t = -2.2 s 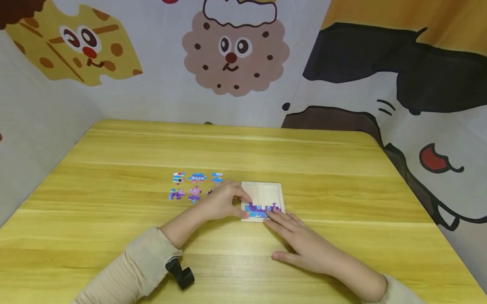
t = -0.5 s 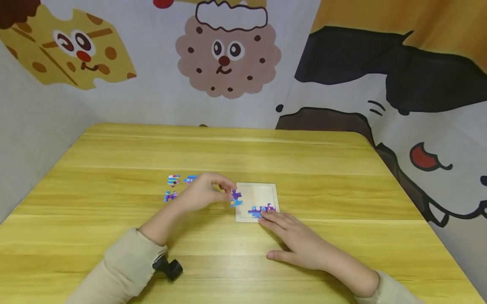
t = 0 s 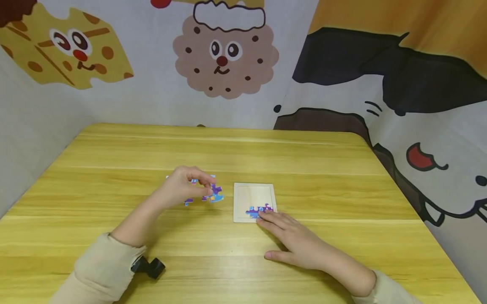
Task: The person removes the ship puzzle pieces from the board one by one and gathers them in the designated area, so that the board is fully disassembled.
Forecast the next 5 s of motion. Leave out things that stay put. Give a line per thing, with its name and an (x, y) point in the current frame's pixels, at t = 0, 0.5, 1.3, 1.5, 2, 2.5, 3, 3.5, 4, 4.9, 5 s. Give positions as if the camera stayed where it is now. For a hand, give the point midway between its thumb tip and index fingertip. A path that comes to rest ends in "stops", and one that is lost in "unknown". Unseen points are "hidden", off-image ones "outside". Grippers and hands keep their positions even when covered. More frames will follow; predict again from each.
purple and blue corner puzzle piece: (216, 194) (194, 200) (165, 212) stops
left hand: (214, 189) (192, 195) (165, 207) (163, 208) (164, 211) (166, 212) (164, 212) (174, 206) (194, 211) (216, 214) (220, 213)

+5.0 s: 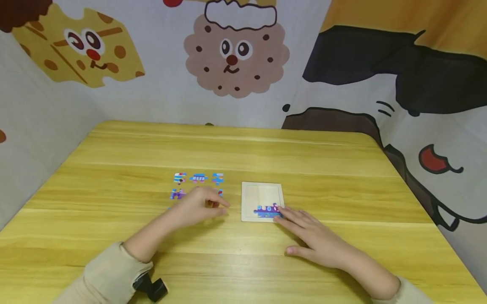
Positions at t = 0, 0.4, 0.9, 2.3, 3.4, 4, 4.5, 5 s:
ship hull puzzle piece with portholes: (263, 212) (263, 212) (263, 212) (265, 212) (259, 203) (231, 205) (208, 207) (198, 212)
left hand: (229, 212) (247, 207) (262, 211) (264, 213) (256, 202) (228, 204) (204, 206) (194, 211)

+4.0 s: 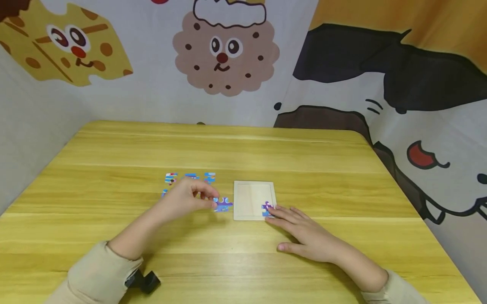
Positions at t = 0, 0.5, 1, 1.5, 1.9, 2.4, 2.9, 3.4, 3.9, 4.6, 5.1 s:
ship hull puzzle piece with portholes: (222, 204) (199, 206) (188, 212) (186, 213) stops
left hand: (219, 204) (195, 206) (185, 211) (183, 212) (183, 212) (183, 215) (184, 215) (192, 212) (211, 210) (246, 203) (264, 204)

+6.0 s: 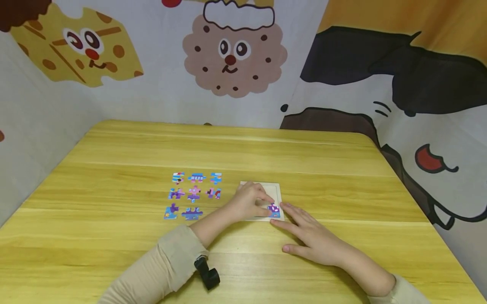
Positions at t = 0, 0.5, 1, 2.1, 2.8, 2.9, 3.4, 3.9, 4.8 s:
corner puzzle piece with lifebuoy: (274, 210) (275, 210) (274, 210) (263, 203) (229, 204) (224, 205) (214, 210) stops
left hand: (274, 210) (275, 210) (275, 208) (264, 199) (230, 201) (225, 202) (214, 206) stops

